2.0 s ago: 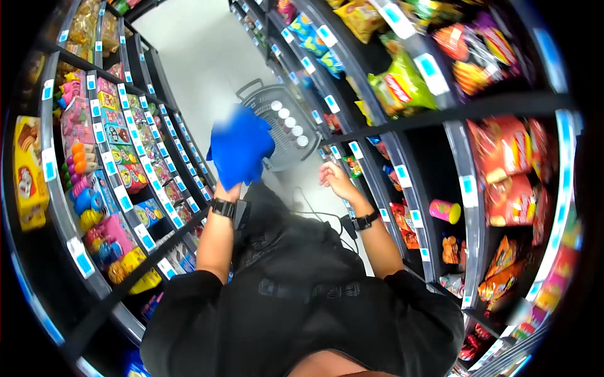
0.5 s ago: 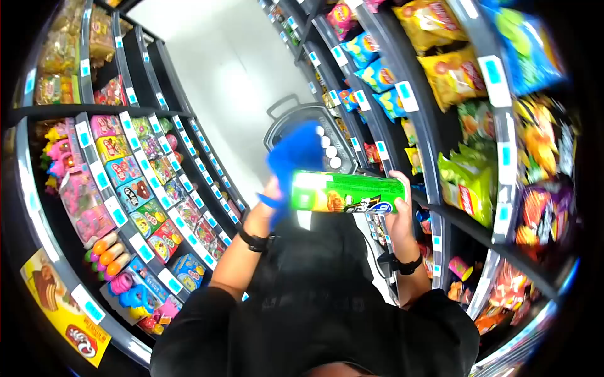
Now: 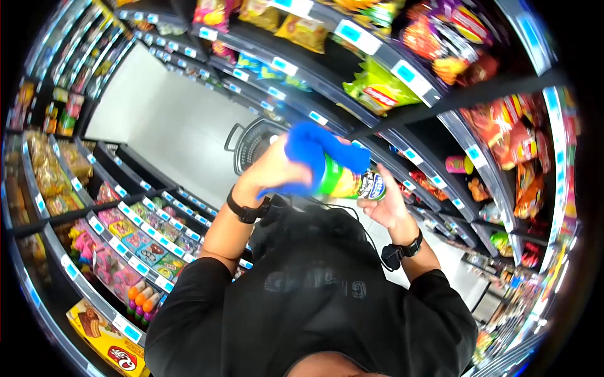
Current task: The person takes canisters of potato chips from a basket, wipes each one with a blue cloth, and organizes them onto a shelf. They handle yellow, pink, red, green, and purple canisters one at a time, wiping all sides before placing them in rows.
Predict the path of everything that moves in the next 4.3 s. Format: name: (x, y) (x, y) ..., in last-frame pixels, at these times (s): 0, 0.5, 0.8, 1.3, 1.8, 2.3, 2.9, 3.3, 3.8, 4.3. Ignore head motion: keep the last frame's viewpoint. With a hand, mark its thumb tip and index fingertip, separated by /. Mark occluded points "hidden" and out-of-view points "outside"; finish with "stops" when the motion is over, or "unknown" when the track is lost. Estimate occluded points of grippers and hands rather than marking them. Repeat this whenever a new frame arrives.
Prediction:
blue cloth: (311, 151) (445, 223) (466, 228) (473, 287) (467, 270) (497, 231) (508, 239) (481, 237) (467, 249) (464, 257)
green chip canister: (344, 181) (465, 232) (483, 247) (485, 278) (489, 283) (496, 231) (472, 235) (476, 230) (486, 266) hidden
left hand: (319, 181)/(332, 141) (444, 249)/(448, 209) (451, 236)/(479, 223) (489, 277)/(478, 272) (483, 262)/(477, 251) (500, 242)/(500, 219) (512, 251)/(509, 221) (497, 223)/(497, 214) (475, 255)/(469, 245) (474, 252)/(465, 245)
right hand: (380, 163)/(362, 176) (481, 234)/(483, 217) (489, 253)/(497, 246) (490, 288)/(503, 273) (505, 279)/(515, 272) (492, 266)/(485, 244) (464, 252)/(488, 243) (469, 272)/(467, 244) (502, 265)/(510, 236) unknown

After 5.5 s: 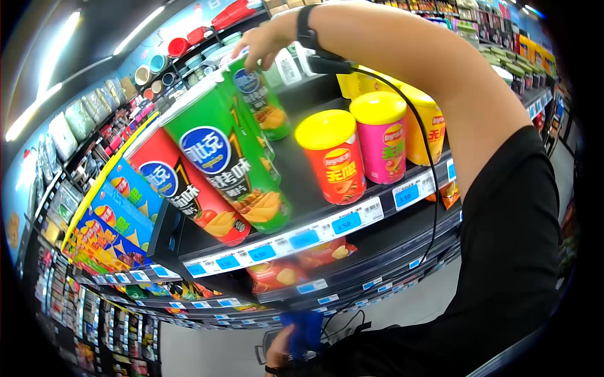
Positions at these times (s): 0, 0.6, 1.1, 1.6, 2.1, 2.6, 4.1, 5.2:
blue cloth: (304, 331) (312, 328) (305, 324) (297, 336) (285, 355) outside outside (205, 367)
green chip canister: (258, 97) (247, 99) (221, 75) hidden hidden hidden hidden hidden
purple chip canister: (316, 333) (316, 333) (316, 333) (316, 333) (316, 333) (316, 333) (313, 341) (245, 362)
left hand: (293, 327)/(304, 323) (302, 320)/(314, 316) (292, 319)/(308, 313) (276, 326)/(296, 318) (265, 357)/(271, 341) outside outside (198, 367)/(207, 360)
right hand: (246, 74)/(233, 59) (232, 85)/(217, 71) (238, 81)/(211, 73) (256, 63)/(221, 47) (510, 277)/(514, 286) (354, 351)/(347, 350) (312, 345)/(311, 334) (237, 352)/(243, 357)

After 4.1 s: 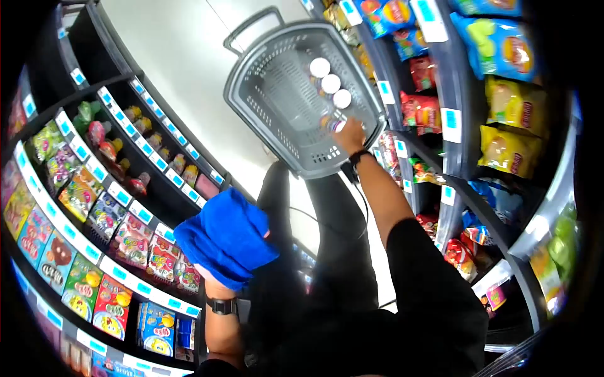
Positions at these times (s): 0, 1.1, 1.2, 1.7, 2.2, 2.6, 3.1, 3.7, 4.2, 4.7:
blue cloth: (226, 238) hidden hidden hidden outside outside outside hidden hidden hidden
purple chip canister: (333, 124) hidden hidden hidden outside outside outside outside hidden hidden

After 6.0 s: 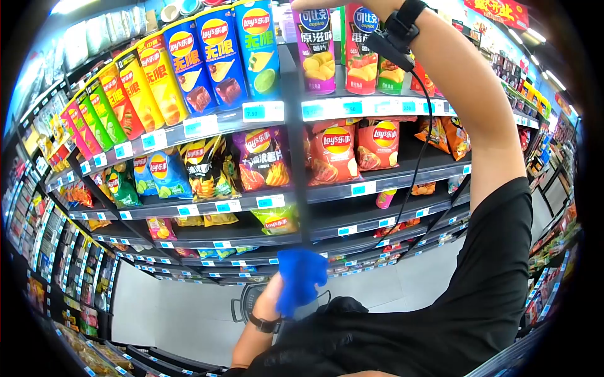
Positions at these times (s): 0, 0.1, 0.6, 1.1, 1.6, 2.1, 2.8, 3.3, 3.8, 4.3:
blue cloth: (300, 280) (298, 281) (287, 282) (283, 289) (277, 295) (276, 292) (240, 311) (222, 320) (263, 345) (269, 350)
purple chip canister: (316, 49) (319, 49) (325, 50) (309, 49) (305, 44) (304, 40) (304, 48) stops
left hand: (295, 263)/(316, 261) (292, 264)/(313, 262) (275, 264)/(298, 264) (269, 270)/(292, 270) (265, 275)/(288, 274) (263, 273)/(285, 271) unknown
right hand: (295, 7)/(299, 1) (298, 6)/(305, 3) (301, 8)/(315, 3) (289, 17)/(301, 4) (288, 15)/(299, 6) (290, 8)/(298, 3) unknown

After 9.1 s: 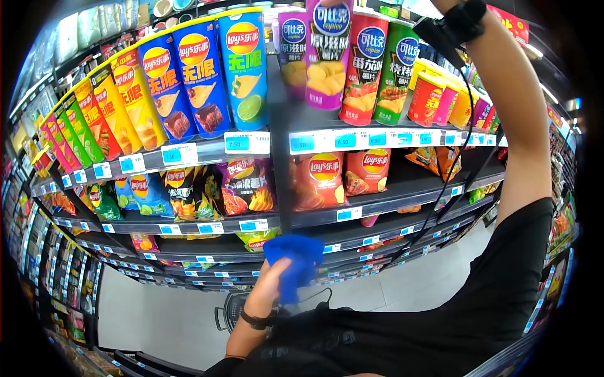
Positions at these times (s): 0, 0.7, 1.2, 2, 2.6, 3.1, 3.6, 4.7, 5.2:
blue cloth: (294, 262) (284, 258) (275, 257) (270, 242) (263, 243) (255, 241) (256, 246) (246, 267) (221, 320)
purple chip canister: (293, 55) (293, 55) (293, 55) (293, 55) (292, 55) (301, 64) (296, 61) hidden hidden
purple chip canister: (328, 52) (322, 67) (325, 66) (324, 66) (322, 65) (322, 65) (322, 65) (322, 65) hidden
left hand: (287, 258)/(297, 244) (274, 250)/(283, 241) (266, 249)/(276, 241) (259, 231)/(271, 228) (249, 234)/(263, 232) (242, 232)/(256, 232) (242, 233)/(258, 234) (221, 256)/(236, 244) (207, 318)/(213, 304)
right hand: (330, 8)/outside (326, 28)/(305, 5) outside (339, 29)/(309, 6) (293, 16)/(290, 5) (293, 11)/(294, 16) (290, 7)/(295, 15) (313, 15)/outside (295, 306)/(293, 307)

